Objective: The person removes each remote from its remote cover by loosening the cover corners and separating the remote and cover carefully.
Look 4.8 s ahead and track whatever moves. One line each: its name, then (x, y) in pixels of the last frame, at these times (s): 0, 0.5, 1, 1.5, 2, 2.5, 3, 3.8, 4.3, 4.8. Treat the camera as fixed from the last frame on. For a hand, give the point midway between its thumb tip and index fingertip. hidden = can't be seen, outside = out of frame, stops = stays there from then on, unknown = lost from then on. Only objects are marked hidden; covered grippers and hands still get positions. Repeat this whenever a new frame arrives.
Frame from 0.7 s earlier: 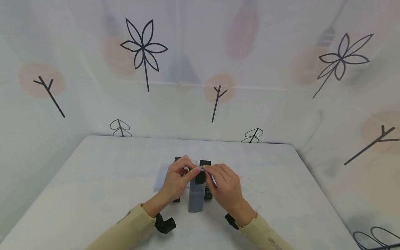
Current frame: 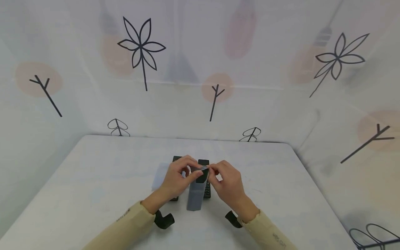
left hand: (207, 172) (205, 171) (205, 172) (205, 171) (205, 171) (204, 171) (199, 170) (199, 167) (199, 167) (195, 167)
right hand: (215, 169) (214, 168) (211, 167) (214, 167) (208, 172) (206, 173) (205, 173) (205, 173) (206, 174) (209, 172)

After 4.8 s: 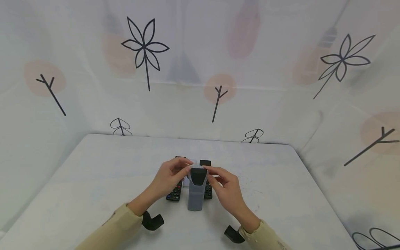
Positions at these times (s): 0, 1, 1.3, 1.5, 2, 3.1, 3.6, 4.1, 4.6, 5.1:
left hand: (197, 168) (196, 173) (197, 174) (197, 173) (196, 175) (197, 175) (197, 177) (197, 179) (197, 182) (196, 185)
right hand: (211, 173) (212, 175) (212, 174) (211, 173) (211, 174) (211, 175) (211, 178) (211, 181) (211, 184) (211, 187)

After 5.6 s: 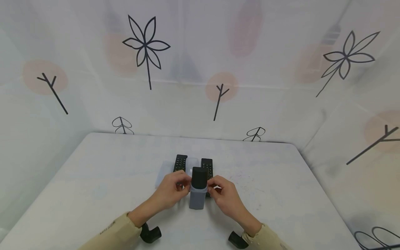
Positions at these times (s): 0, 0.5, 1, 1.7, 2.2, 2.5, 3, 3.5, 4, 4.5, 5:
black remote control: (198, 187) (199, 189) (198, 186) (199, 187) (199, 188) (199, 186) (203, 180) stops
left hand: (197, 187) (196, 191) (196, 191) (196, 195) (196, 197) (196, 196) (202, 188) (204, 188) (204, 188) (204, 187) (203, 192)
right hand: (213, 189) (212, 191) (212, 192) (212, 196) (212, 198) (212, 197) (215, 190) (215, 189) (215, 187) (215, 189) (214, 190)

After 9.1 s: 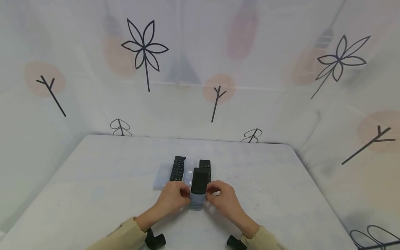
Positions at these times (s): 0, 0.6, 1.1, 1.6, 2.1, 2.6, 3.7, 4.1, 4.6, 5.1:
black remote control: (199, 187) (199, 187) (199, 187) (200, 186) (204, 182) (208, 179) (214, 173) (212, 172) (210, 170) (207, 175)
translucent silicone remote cover: (197, 201) (197, 201) (197, 200) (197, 200) (199, 198) (197, 196) (193, 182) (191, 177) (189, 172) (188, 173)
left hand: (194, 199) (194, 199) (194, 199) (194, 198) (197, 189) (200, 191) (192, 176) (188, 171) (186, 168) (186, 168)
right hand: (211, 193) (208, 185) (207, 181) (209, 181) (216, 175) (219, 174) (225, 166) (228, 166) (230, 169) (229, 173)

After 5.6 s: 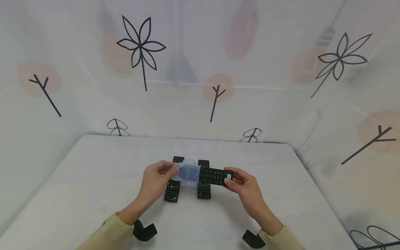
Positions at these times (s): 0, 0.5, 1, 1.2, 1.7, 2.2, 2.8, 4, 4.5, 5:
black remote control: (207, 175) (208, 177) (209, 177) (209, 177) (208, 178) (209, 178) (210, 179) (211, 181) stops
translucent silicone remote cover: (187, 172) (187, 173) (186, 175) (186, 175) (183, 175) (183, 175) (182, 175) (180, 177) stops
left hand: (183, 169) (181, 171) (180, 172) (179, 172) (177, 172) (177, 172) (175, 172) (172, 174) stops
right hand: (230, 176) (232, 177) (233, 178) (234, 178) (234, 179) (235, 180) (236, 179) (237, 182) (237, 185) (237, 186)

